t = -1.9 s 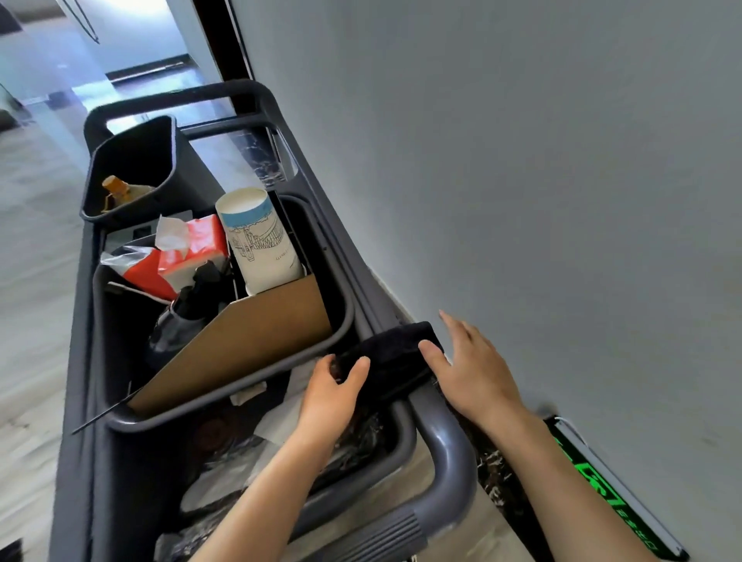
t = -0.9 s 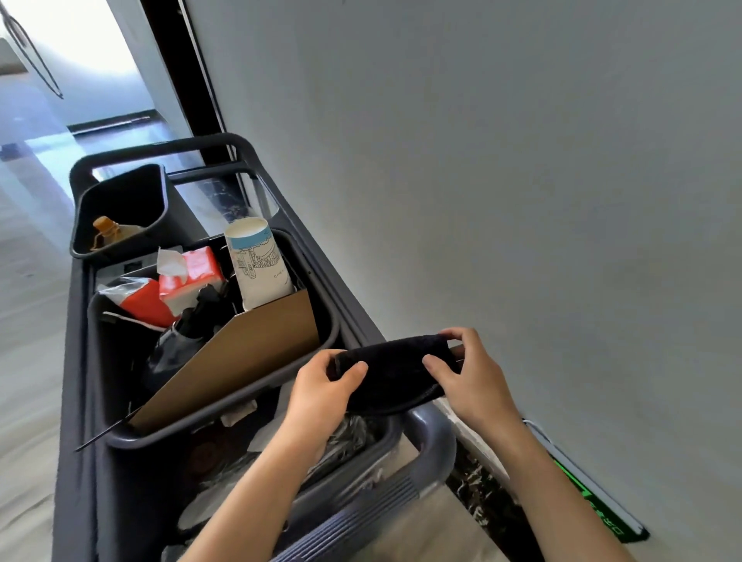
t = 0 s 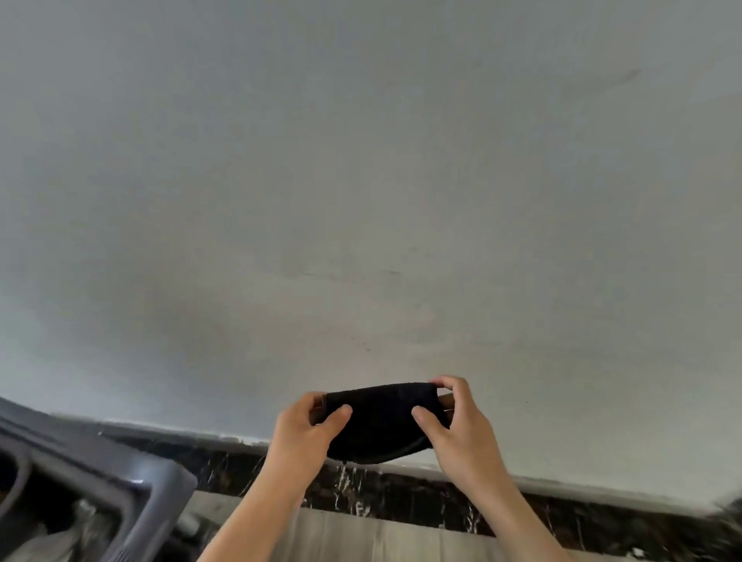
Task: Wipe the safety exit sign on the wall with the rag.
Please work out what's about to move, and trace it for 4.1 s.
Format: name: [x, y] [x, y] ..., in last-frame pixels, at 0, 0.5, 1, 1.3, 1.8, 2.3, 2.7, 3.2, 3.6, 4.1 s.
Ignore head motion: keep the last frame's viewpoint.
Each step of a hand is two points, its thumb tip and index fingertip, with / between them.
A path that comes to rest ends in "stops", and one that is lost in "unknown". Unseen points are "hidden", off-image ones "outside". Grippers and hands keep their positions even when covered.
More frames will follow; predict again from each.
black cleaning rag: [380, 422] [411, 420] [388, 428] [387, 433] [399, 429] [385, 420] [353, 407] [348, 412] [380, 416] [423, 428]
left hand: [346, 410]/[345, 405] [378, 409]/[380, 405] [365, 417]/[369, 414] [368, 422]/[372, 420] [342, 384]/[343, 374] [353, 350]/[352, 332] stops
right hand: [415, 405]/[427, 381] [438, 407]/[444, 381] [402, 432]/[399, 422] [400, 435]/[399, 426] [404, 426]/[403, 418] [389, 423]/[390, 411] [344, 425]/[344, 409] [342, 430]/[341, 407] [374, 434]/[372, 411] [427, 447]/[421, 426]

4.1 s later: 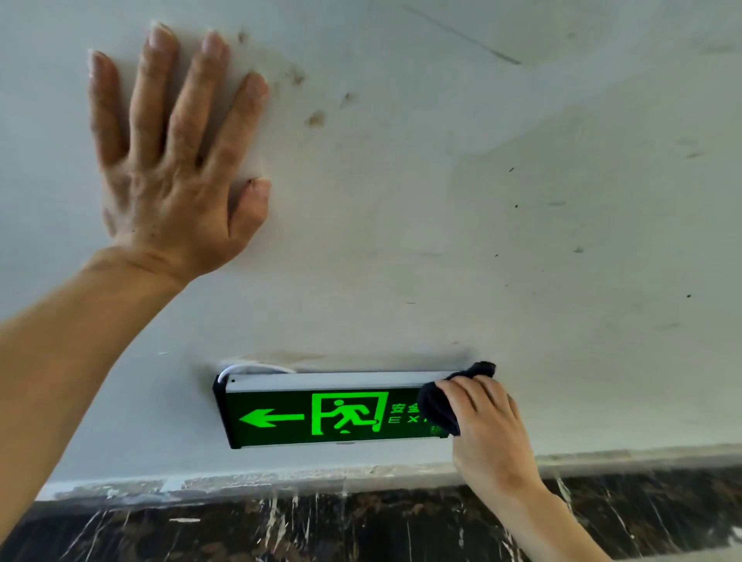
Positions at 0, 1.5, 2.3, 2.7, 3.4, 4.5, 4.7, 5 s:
black cleaning rag: [450, 396] [453, 439] [444, 469] [440, 423] [253, 427] [380, 434] [311, 440] [229, 445]
left hand: [252, 157]/[236, 61] [241, 166]/[230, 81] [246, 157]/[231, 79] [246, 154]/[226, 70] [250, 155]/[229, 76] [247, 159]/[215, 85] [248, 156]/[220, 90] [251, 160]/[228, 99]
right hand: [466, 438]/[446, 391] [467, 418]/[458, 417] [459, 453]/[464, 441] [438, 411]/[470, 401] [237, 424]/[245, 405] [367, 440]/[393, 418] [298, 448]/[319, 420] [221, 457]/[231, 427]

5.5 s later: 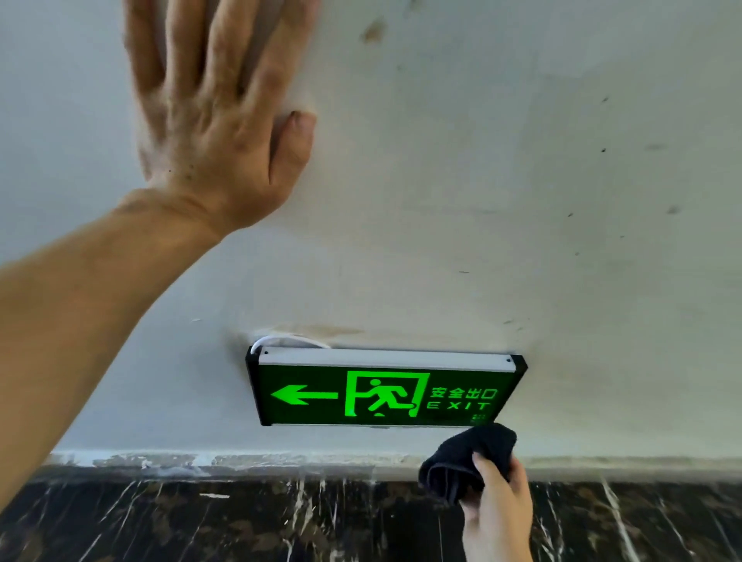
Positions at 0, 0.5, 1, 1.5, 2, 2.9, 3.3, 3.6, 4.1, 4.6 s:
black cleaning rag: [466, 461] [450, 452] [314, 458] [234, 465] [321, 454] [376, 436] [244, 420] [153, 406] [229, 373] [247, 422]
left hand: [292, 89]/outside [293, 94]/outside [291, 97]/[266, 21] [296, 98]/[273, 33] [289, 95]/outside [358, 410]/[367, 399] [204, 404]/[231, 392] [127, 392]/[137, 396] [237, 382]/[228, 358] [250, 423]/[253, 417]
right hand: [470, 453]/[487, 438] [459, 450]/[464, 426] [326, 456]/[326, 427] [243, 469]/[242, 433] [330, 449]/[334, 418] [386, 405]/[388, 378] [406, 235]/[422, 169] [386, 185]/[410, 94] [384, 187]/[407, 101] [387, 183]/[410, 102]

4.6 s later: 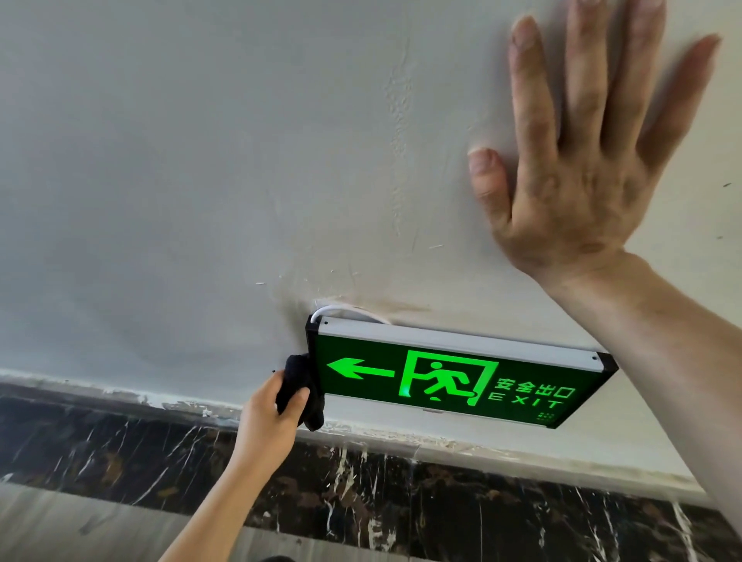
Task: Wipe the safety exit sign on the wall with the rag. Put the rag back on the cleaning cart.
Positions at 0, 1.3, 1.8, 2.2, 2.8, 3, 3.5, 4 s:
black cleaning rag: [300, 389] [415, 471] [468, 479] [600, 416] hidden hidden hidden hidden
left hand: [302, 390]/[305, 385] [411, 402]/[432, 361] [462, 422]/[475, 419] [541, 404]/[522, 382] unknown
right hand: [483, 138]/[531, 30] [561, 327]/[481, 274] [521, 396]/[512, 382] outside/[716, 312] unknown

